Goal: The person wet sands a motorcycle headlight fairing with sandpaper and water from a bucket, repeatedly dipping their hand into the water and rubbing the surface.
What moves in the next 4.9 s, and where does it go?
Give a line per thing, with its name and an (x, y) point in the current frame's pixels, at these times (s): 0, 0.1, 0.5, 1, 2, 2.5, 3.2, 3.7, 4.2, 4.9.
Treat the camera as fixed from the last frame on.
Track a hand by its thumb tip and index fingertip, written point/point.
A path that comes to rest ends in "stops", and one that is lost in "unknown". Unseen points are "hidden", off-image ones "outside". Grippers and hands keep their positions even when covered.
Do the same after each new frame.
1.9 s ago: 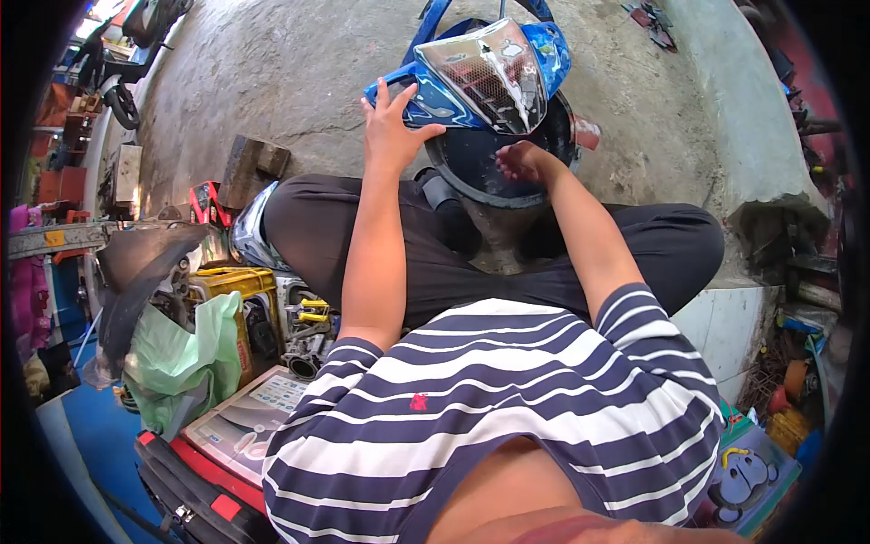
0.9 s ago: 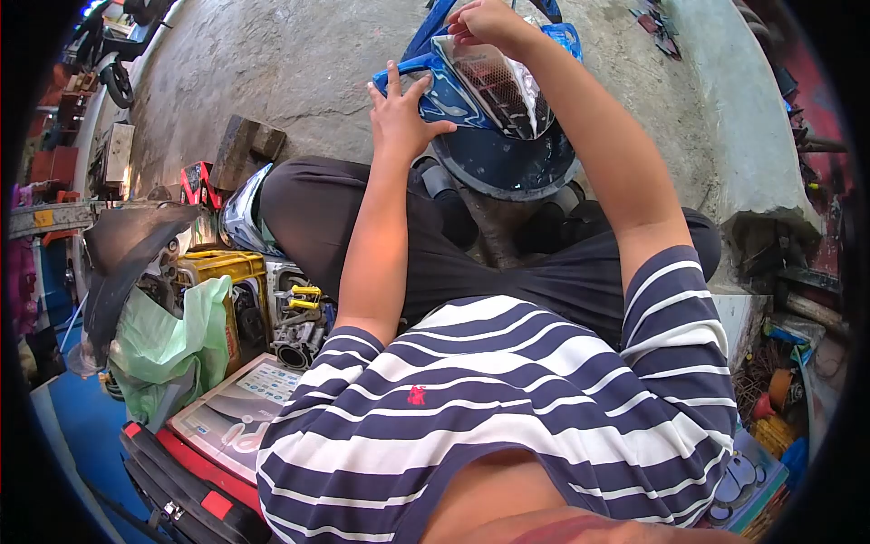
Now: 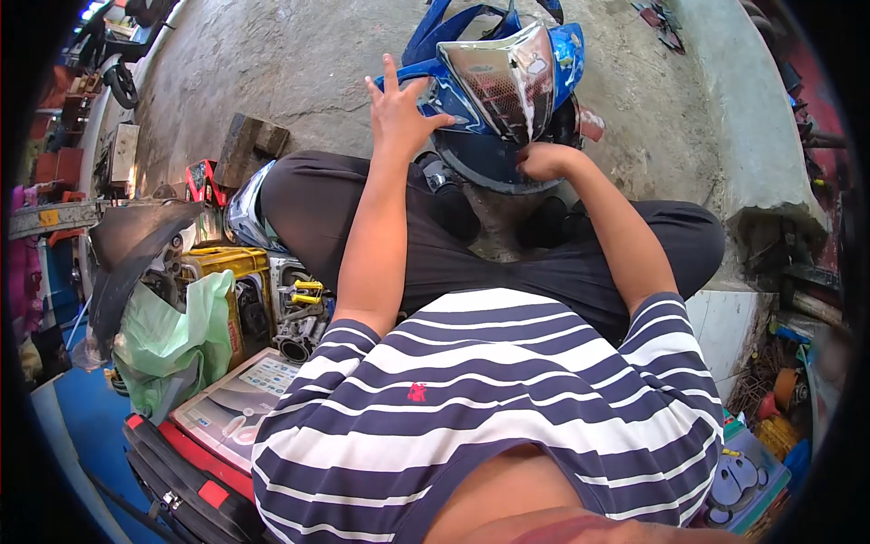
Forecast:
left hand: (449, 122)/(426, 77) (449, 120)/(428, 75) (449, 118)/(422, 76) (447, 109)/(412, 75) (449, 112)/(415, 76) (449, 112)/(411, 76) (451, 110)/(416, 73) (450, 105)/(420, 76) (462, 113)/(431, 81) (458, 111)/(444, 63)
right hand: (520, 170)/(521, 166) (519, 170)/(523, 166) (496, 165)/(502, 162) (518, 144)/(511, 153) (501, 105)/(499, 116) (501, 158)/(507, 155) (514, 92)/(504, 103) (483, 88)/(479, 98) (514, 151)/(520, 154) (499, 94)/(482, 98)

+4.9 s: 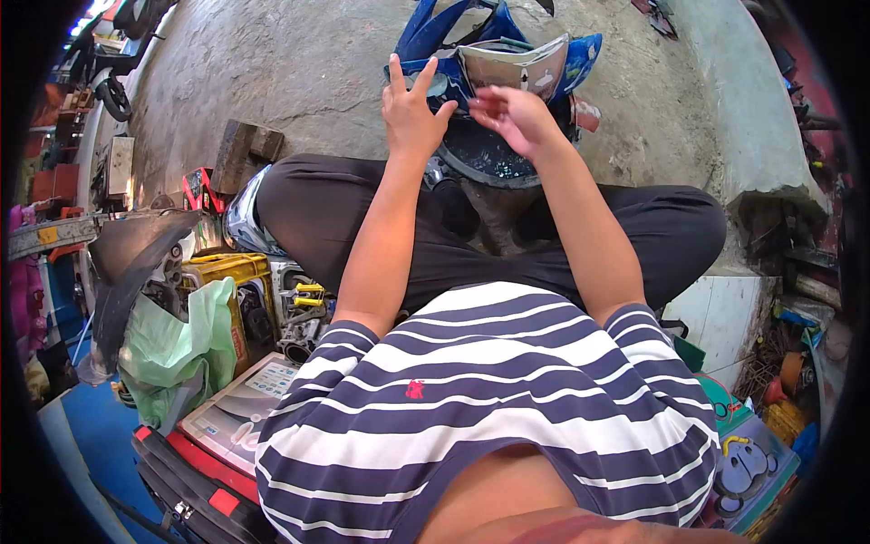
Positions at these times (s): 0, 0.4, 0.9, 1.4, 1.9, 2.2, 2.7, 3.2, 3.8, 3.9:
small piece of sandpaper: hidden (500, 111) (501, 91) (502, 69) (503, 45) hidden hidden hidden (572, 34) (574, 51)
right hand: (492, 87)/(475, 91) (500, 100)/(494, 104) (494, 159)/(497, 160) (507, 75)/(493, 85) (501, 23)/(495, 36) (540, 77)/(533, 91) (492, 155)/(490, 163) (508, 100)/(495, 111) (571, 24)/(566, 25) (573, 46)/(568, 47)

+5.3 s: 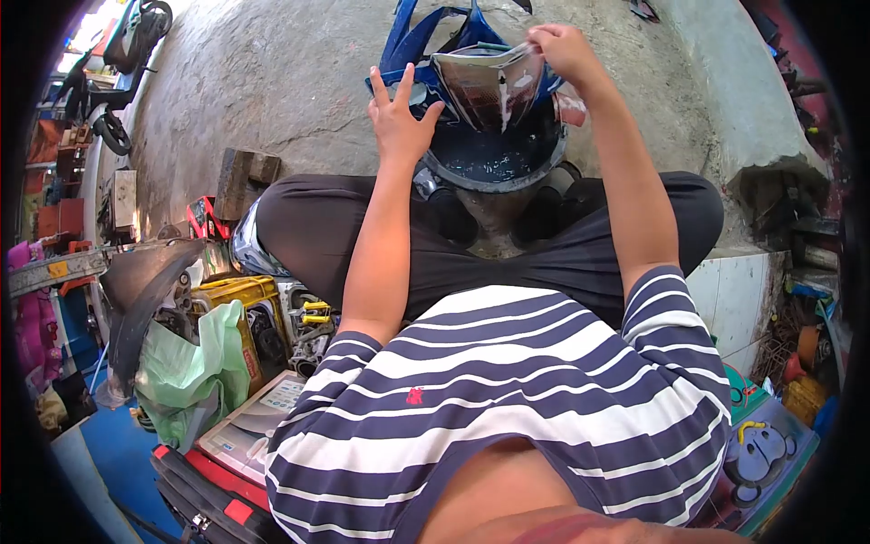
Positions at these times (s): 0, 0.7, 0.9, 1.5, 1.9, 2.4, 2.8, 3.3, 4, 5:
small piece of sandpaper: (533, 44) (522, 54) (519, 57) (511, 66) hidden hidden hidden (473, 70) hidden (555, 63)
right hand: (530, 31)/(528, 38) (496, 163)/(495, 162) (479, 158)/(476, 167) (512, 47)/(506, 58) (532, 115)/(527, 121) (499, 169)/(502, 168) (479, 132)/(477, 147) (475, 57)/(465, 67) (490, 158)/(489, 164) (557, 52)/(545, 57)

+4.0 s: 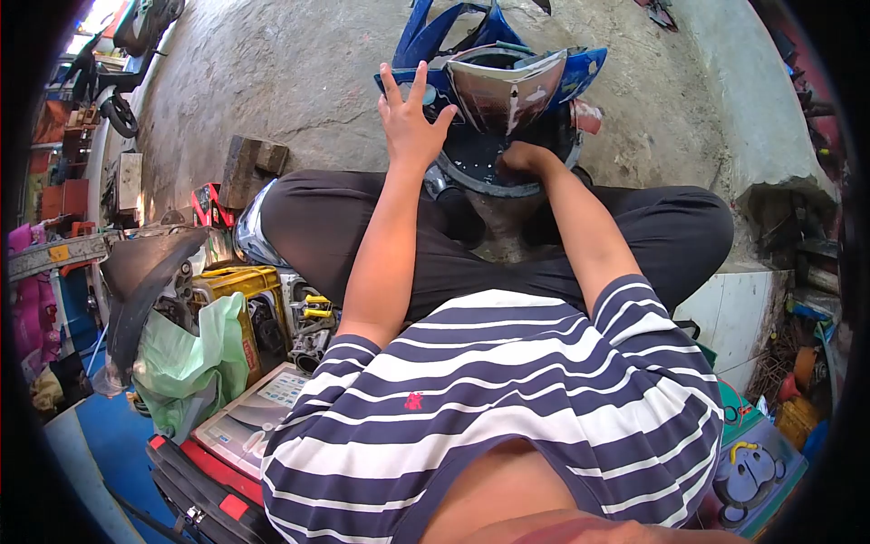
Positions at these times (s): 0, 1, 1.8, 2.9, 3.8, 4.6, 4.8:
right hand: (502, 159)/(500, 165) (578, 57)/(565, 61) (497, 157)/(497, 171) (524, 146)/(530, 146) (518, 63)/(516, 84) (524, 138)/(532, 136) (518, 159)/(522, 153)

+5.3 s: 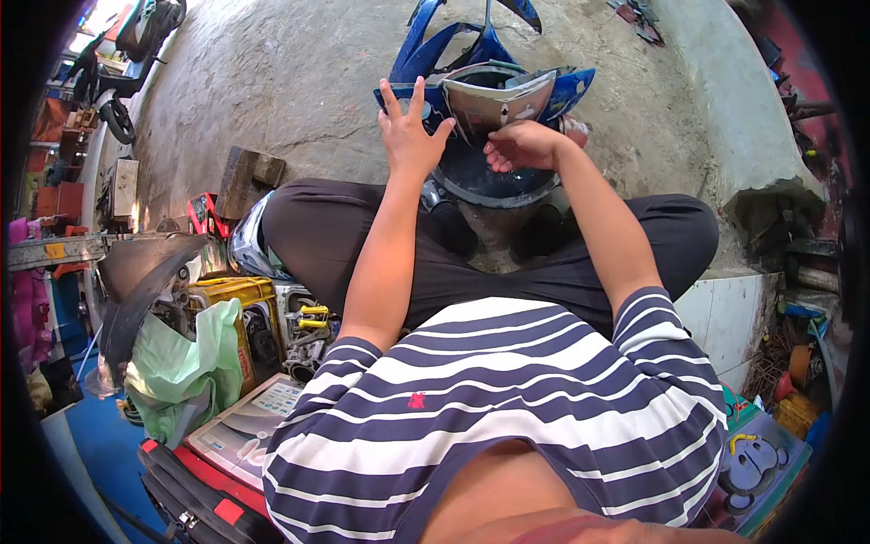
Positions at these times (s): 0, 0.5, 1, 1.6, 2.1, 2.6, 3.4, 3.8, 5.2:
right hand: (491, 134)/(488, 151) (549, 73)/(544, 80) (506, 172)/(510, 172) (514, 84)/(500, 97) (536, 128)/(533, 133) (491, 165)/(485, 176) (546, 114)/(540, 116) (507, 166)/(511, 166) (495, 168)/(505, 172)

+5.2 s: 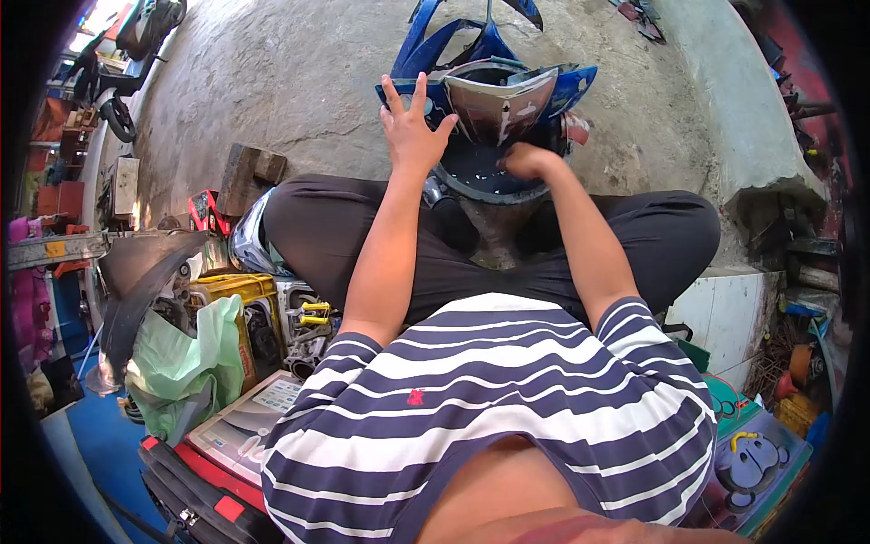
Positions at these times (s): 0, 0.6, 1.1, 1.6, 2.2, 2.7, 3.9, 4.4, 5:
small piece of sandpaper: hidden hidden (458, 73) hidden hidden (554, 99) (517, 86) hidden hidden
right hand: (497, 164)/(507, 168) (479, 135)/(475, 153) (461, 60)/(451, 69) (500, 164)/(506, 164) (483, 126)/(473, 142) (552, 89)/(546, 95) (515, 74)/(511, 86) (546, 134)/(546, 135) (499, 157)/(498, 166)

